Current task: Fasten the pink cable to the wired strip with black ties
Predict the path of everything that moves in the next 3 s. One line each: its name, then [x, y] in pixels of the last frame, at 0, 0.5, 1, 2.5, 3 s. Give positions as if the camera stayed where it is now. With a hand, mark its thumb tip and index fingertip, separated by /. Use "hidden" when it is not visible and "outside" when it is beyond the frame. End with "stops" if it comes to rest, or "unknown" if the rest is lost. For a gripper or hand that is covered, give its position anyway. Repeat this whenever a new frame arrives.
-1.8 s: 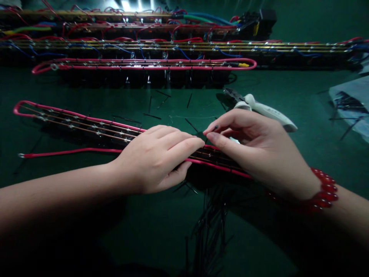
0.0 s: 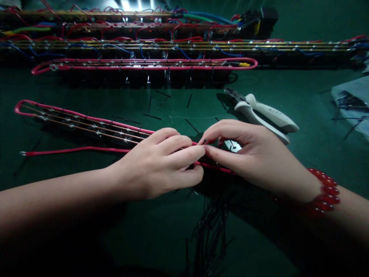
black cable tie: [202, 144] [202, 146] [200, 152] stops
left hand: [186, 164]/[198, 167] [189, 164]/[197, 169] [194, 161]/[194, 163] [195, 155]/[190, 157] [196, 155]/[191, 159]
right hand: [200, 147]/[200, 149] [200, 149]/[199, 150] [200, 155]/[198, 155] [204, 155]/[200, 157] [204, 153]/[201, 156]

